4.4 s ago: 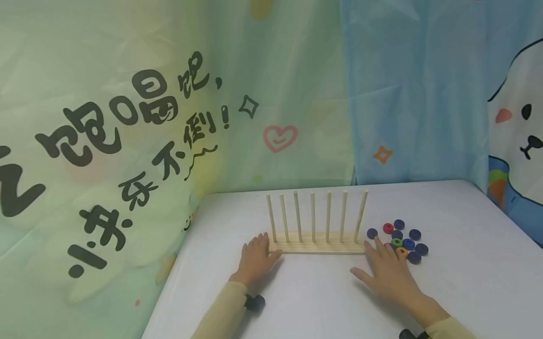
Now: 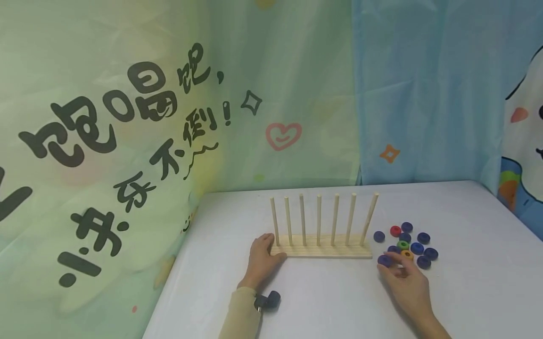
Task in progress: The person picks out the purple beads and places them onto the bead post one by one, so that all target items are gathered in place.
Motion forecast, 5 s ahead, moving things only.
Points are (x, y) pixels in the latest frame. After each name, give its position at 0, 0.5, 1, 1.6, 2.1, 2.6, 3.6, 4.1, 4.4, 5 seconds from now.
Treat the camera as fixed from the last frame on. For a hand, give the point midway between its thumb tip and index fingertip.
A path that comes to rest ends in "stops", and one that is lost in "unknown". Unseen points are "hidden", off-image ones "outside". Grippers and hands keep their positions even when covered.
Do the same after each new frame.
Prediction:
purple bead: (384, 261) (365, 263) (335, 262) (317, 262) (308, 257) (302, 244) (287, 218) (283, 207) (279, 200) (274, 195)
right hand: (386, 257) (366, 259) (338, 259) (320, 260) (312, 255) (306, 242) (292, 217) (287, 206) (283, 199) (279, 195)

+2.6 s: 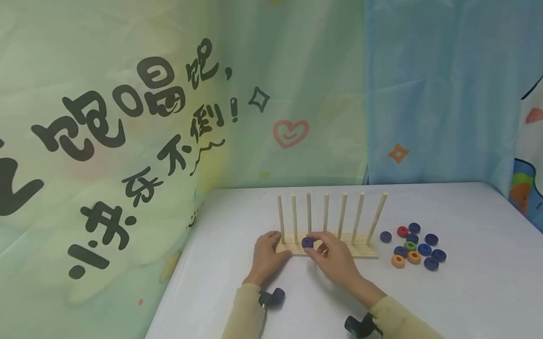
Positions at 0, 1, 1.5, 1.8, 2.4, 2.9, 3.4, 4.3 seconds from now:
purple bead: (307, 243) (293, 217) (289, 205) (285, 198) (280, 193) (279, 192) (279, 195) (283, 242)
right hand: (312, 241) (298, 216) (294, 204) (290, 198) (286, 193) (284, 192) (285, 195) (295, 200)

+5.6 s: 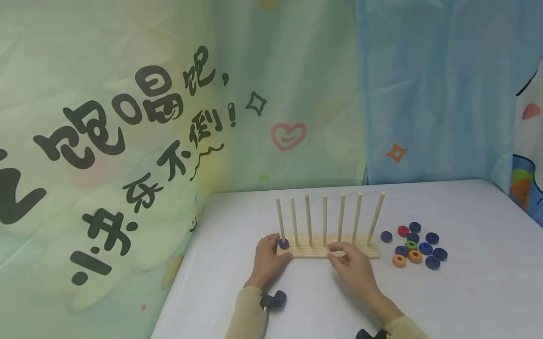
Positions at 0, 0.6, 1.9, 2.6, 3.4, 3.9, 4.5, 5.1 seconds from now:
right hand: (334, 249) (355, 252) (376, 249) (399, 245) (432, 248) (436, 253) stops

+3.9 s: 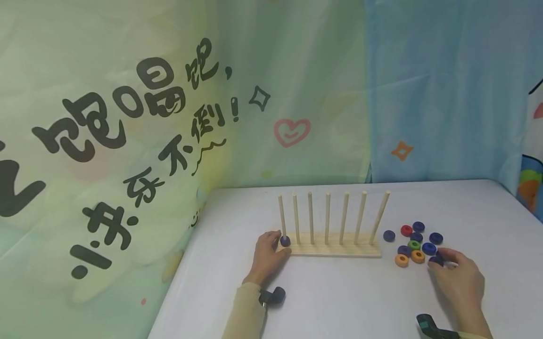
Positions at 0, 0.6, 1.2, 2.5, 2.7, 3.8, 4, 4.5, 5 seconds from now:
purple bead: (435, 261) (435, 262) (435, 260) (398, 251) (386, 254) (356, 267) (355, 265) (343, 266) (334, 261)
right hand: (440, 253) (439, 259) (440, 256) (399, 248) (388, 250) (359, 262) (358, 262) (346, 262) (338, 258)

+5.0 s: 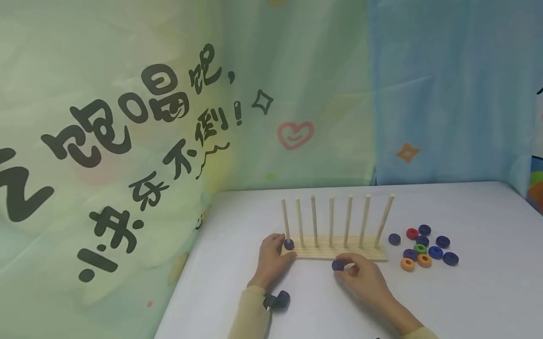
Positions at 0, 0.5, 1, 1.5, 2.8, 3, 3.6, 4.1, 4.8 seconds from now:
purple bead: (338, 265) (334, 254) (323, 242) (311, 234) (293, 207) (289, 205) (286, 197) (284, 194) (284, 200)
right hand: (342, 261) (336, 251) (325, 241) (314, 232) (296, 208) (294, 204) (291, 196) (289, 194) (288, 199)

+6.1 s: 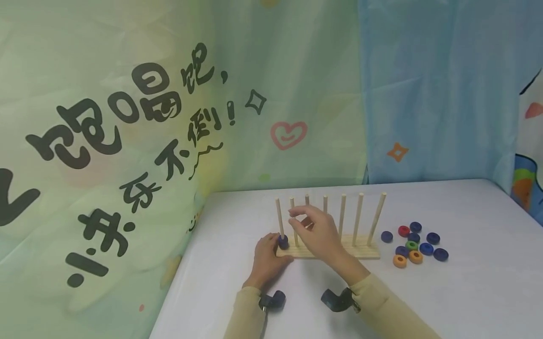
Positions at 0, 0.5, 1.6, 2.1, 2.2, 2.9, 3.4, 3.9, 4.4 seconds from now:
right hand: (296, 215) (311, 227) (350, 241) (372, 240) (374, 240) (407, 243) (407, 245) (403, 245) (409, 248)

